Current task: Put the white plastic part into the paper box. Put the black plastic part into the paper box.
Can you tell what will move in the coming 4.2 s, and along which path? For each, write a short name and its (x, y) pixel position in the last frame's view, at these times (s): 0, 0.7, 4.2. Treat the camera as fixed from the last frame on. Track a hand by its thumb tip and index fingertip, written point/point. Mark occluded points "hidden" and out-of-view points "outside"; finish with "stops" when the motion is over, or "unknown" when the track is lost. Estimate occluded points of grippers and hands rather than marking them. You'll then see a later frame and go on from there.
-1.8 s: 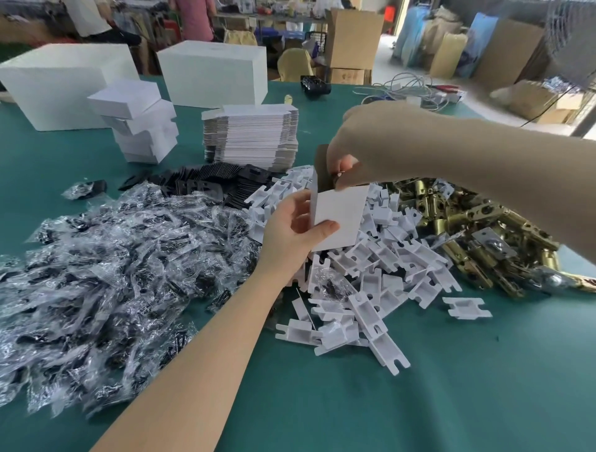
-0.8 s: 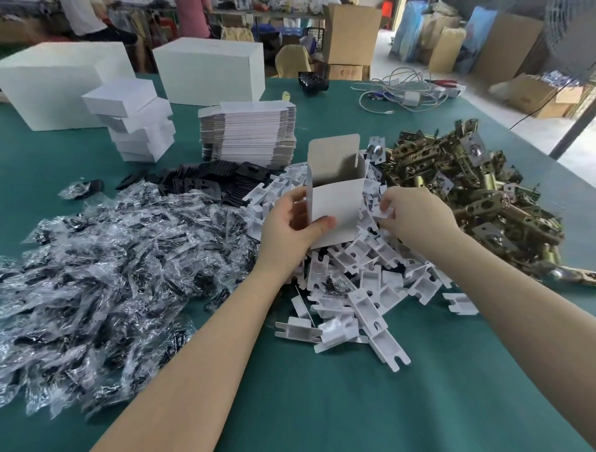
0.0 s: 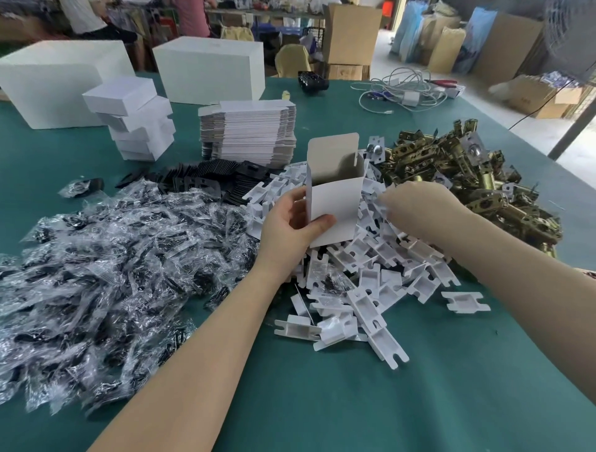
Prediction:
right hand: (407, 202)/(388, 204) (389, 209)/(383, 195) (234, 190)/(224, 186)

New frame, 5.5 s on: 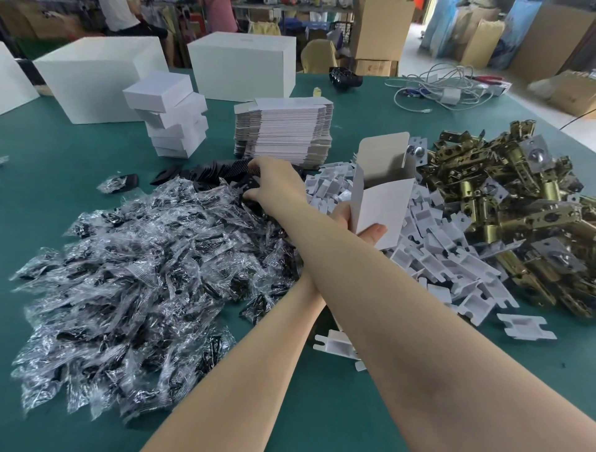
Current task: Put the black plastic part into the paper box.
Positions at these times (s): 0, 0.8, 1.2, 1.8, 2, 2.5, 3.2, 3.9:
black plastic plate with hole: (253, 177) (253, 118) (471, 76) (444, 133) (441, 135) (410, 124) (397, 167) (449, 132)
right hand: (246, 191)/(250, 163) (267, 132)/(267, 126) (487, 59)/(477, 69) (451, 117)/(449, 117) (435, 130)/(430, 126) (421, 129)/(417, 109) (406, 150)/(399, 151) (460, 98)/(434, 102)

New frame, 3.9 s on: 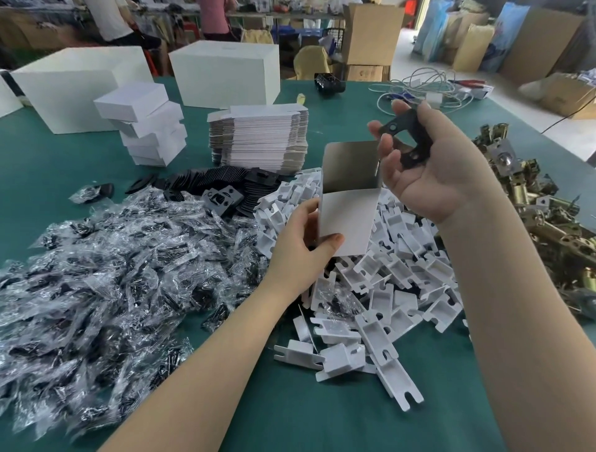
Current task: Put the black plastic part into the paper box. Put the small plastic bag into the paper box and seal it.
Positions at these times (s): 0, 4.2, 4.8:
small white paper box: (348, 213) (350, 231) (347, 214)
small clear plastic bag of screws: hidden (230, 154) (352, 169)
right hand: (416, 105)/(390, 109) (240, 127)/(241, 134) (366, 151)/(364, 154)

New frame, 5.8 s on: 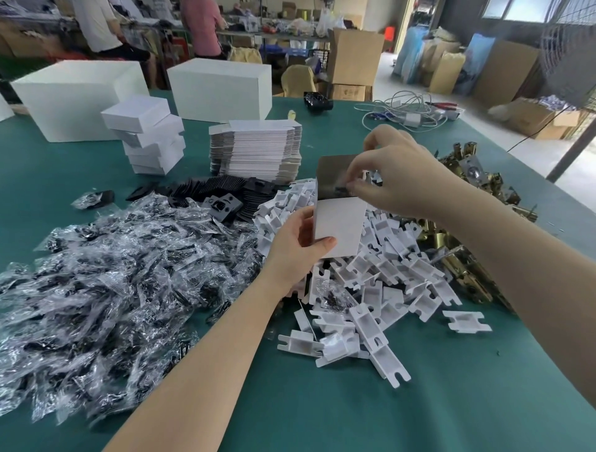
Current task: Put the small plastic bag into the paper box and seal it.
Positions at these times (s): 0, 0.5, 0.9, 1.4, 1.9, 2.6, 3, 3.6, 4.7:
left hand: (332, 241)/(322, 210) (333, 242)/(324, 208) (332, 242)/(323, 207) (331, 242)/(322, 209) (323, 207)/(317, 183) (318, 194)/(332, 192) (322, 193)/(323, 168) (335, 212)/(333, 194) (329, 202)/(333, 187)
right hand: (345, 179)/(346, 179) (342, 181)/(341, 186) (337, 187)/(333, 188) (334, 194)/(329, 197) (350, 208)/(365, 191) (361, 195)/(352, 200) (359, 192)/(358, 174) (348, 210)/(353, 205) (350, 201)/(352, 198)

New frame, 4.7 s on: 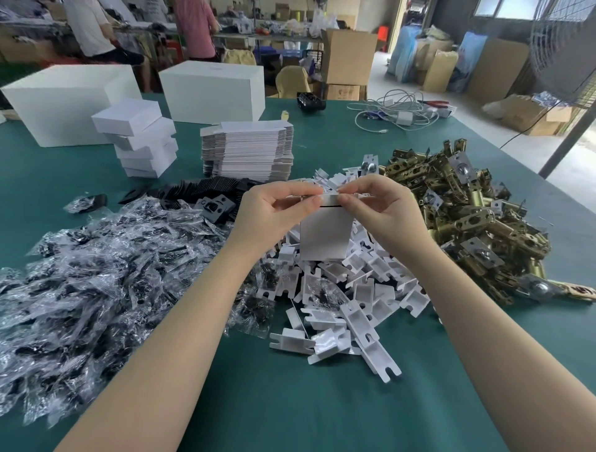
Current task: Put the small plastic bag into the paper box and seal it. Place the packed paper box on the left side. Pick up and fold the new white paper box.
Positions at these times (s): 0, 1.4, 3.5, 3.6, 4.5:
small white paper box: (326, 228) (328, 226) (124, 102) stops
left hand: (318, 200)/(322, 185) (336, 225)/(339, 207) unknown
right hand: (339, 199)/(341, 195) (332, 262)/(336, 236) (328, 255)/(322, 246) (327, 255)/(322, 246) (332, 236)/(323, 234)

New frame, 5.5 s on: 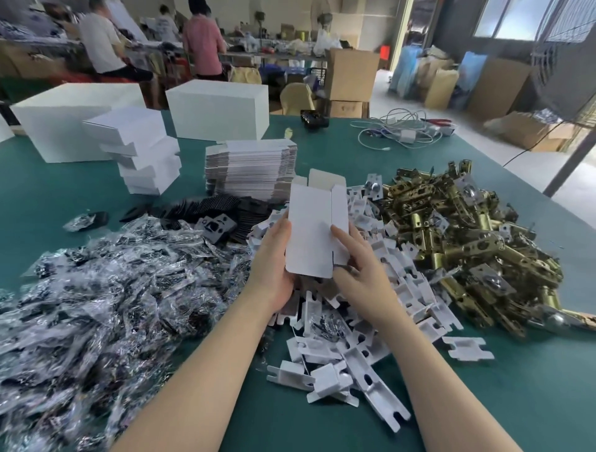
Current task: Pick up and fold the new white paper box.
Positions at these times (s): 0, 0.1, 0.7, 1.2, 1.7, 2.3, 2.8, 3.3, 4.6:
flat white paper box blank: (317, 226) (313, 225) (332, 207) (336, 209) (326, 206) (323, 212) (327, 214) (338, 216) (329, 217)
left hand: (291, 220)/(303, 210) (285, 217)/(312, 217) (330, 252)/(318, 211) (329, 261)/(315, 212) (315, 244)/(312, 214) (311, 242)/(310, 207) (310, 252)/(297, 199) (319, 252)/(314, 204) (315, 216)/(320, 213)
right hand: (336, 267)/(327, 226) (325, 269)/(323, 229) (330, 256)/(326, 251) (353, 244)/(362, 235) (343, 240)/(366, 213) (339, 247)/(349, 220) (354, 247)/(346, 219) (359, 244)/(367, 213) (347, 205)/(337, 217)

